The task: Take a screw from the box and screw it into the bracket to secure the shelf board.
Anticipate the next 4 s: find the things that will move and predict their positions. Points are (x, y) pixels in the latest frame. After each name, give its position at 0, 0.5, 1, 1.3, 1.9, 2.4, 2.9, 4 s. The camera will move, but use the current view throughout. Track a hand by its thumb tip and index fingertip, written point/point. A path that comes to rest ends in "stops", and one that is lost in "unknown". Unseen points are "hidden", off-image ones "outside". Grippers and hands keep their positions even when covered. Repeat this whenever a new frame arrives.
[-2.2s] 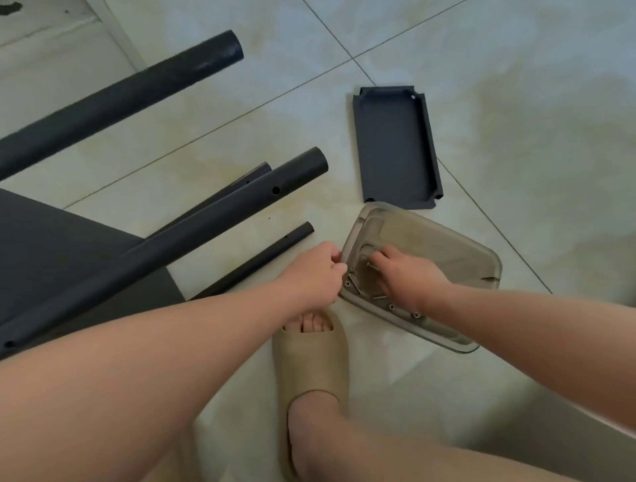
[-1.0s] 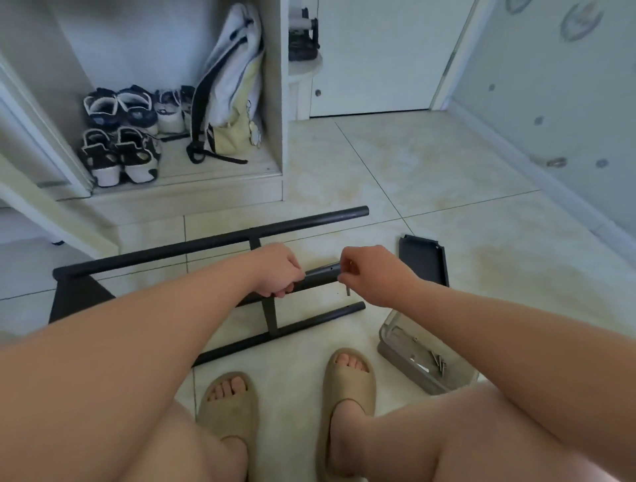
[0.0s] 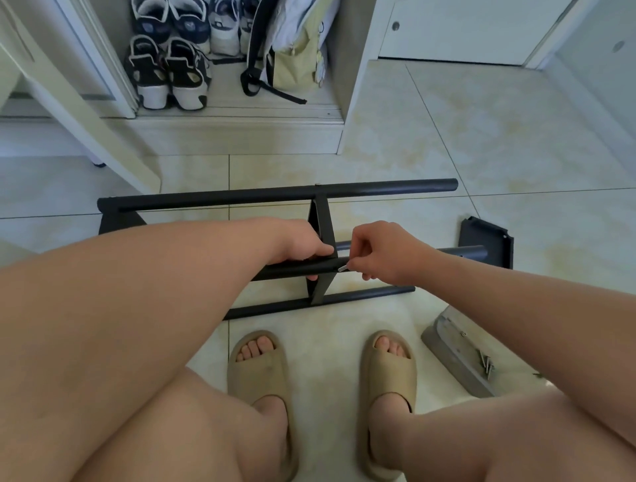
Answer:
right hand: (349, 261)/(354, 262) (335, 274)/(343, 269) (333, 272)/(342, 270) (331, 272)/(340, 272) (348, 269)/(340, 276) (346, 268)/(339, 273) stops

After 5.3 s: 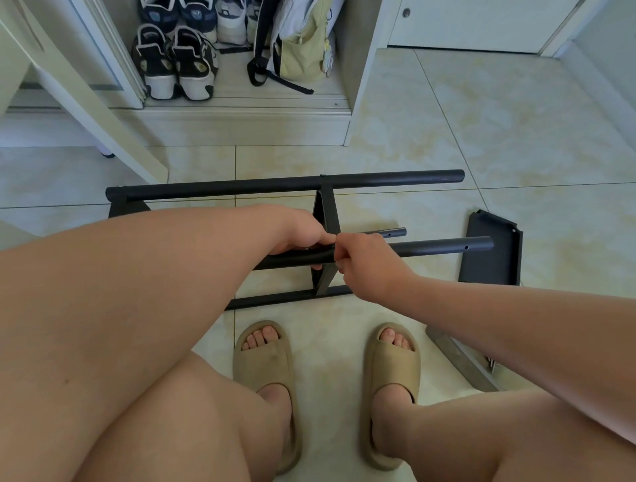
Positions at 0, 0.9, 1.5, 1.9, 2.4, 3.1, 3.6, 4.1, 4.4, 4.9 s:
black metal shelf rack: (326, 238) (326, 237) (326, 238) (328, 233) (338, 215) stops
silver screw: hidden hidden hidden (339, 249) (347, 224) (347, 232) stops
left hand: (337, 241)/(328, 259) (337, 238)/(326, 257) (334, 239)/(328, 256) (325, 257)/(328, 245) (330, 226)/(341, 221) (457, 309)/(453, 291) (447, 314)/(443, 314) (446, 315)/(445, 314) (447, 314)/(444, 314) (448, 315)/(439, 309)
right hand: (350, 259)/(339, 264) (346, 254)/(340, 259) (342, 252)/(351, 251) (341, 242)/(352, 244) (350, 220)/(363, 225) (489, 319)/(486, 286) (462, 340)/(454, 321) (441, 325)/(435, 321) (438, 324)/(437, 323) (452, 325)/(452, 327)

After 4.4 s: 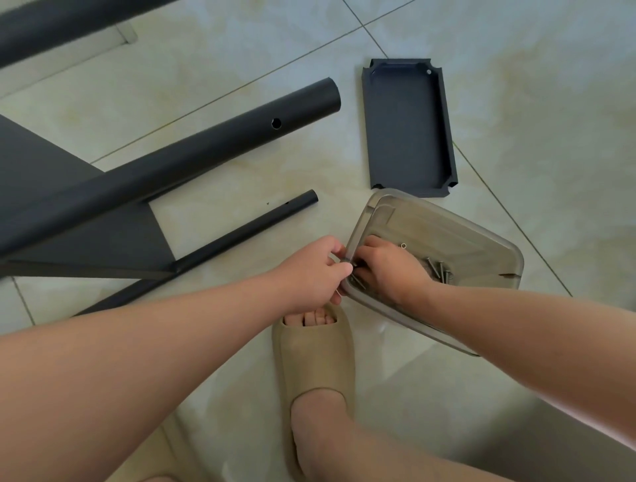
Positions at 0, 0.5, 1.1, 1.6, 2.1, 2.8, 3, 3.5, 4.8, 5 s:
black metal shelf rack: (45, 202) (45, 202) (45, 202) (45, 202) (45, 201) (74, 218) (68, 225) (67, 217) (60, 218) (56, 218)
left hand: (347, 263)/(347, 259) (349, 265)/(339, 254) (38, 167)/(123, 238) outside outside (23, 267)/(58, 262) (29, 276)/(47, 281) (37, 264)/(47, 266) (24, 261)/(34, 270) (28, 263)/(13, 276)
right hand: (356, 265)/(358, 261) (366, 267)/(368, 269) (15, 125)/outside outside outside/(3, 246) outside/(3, 223) outside outside outside outside

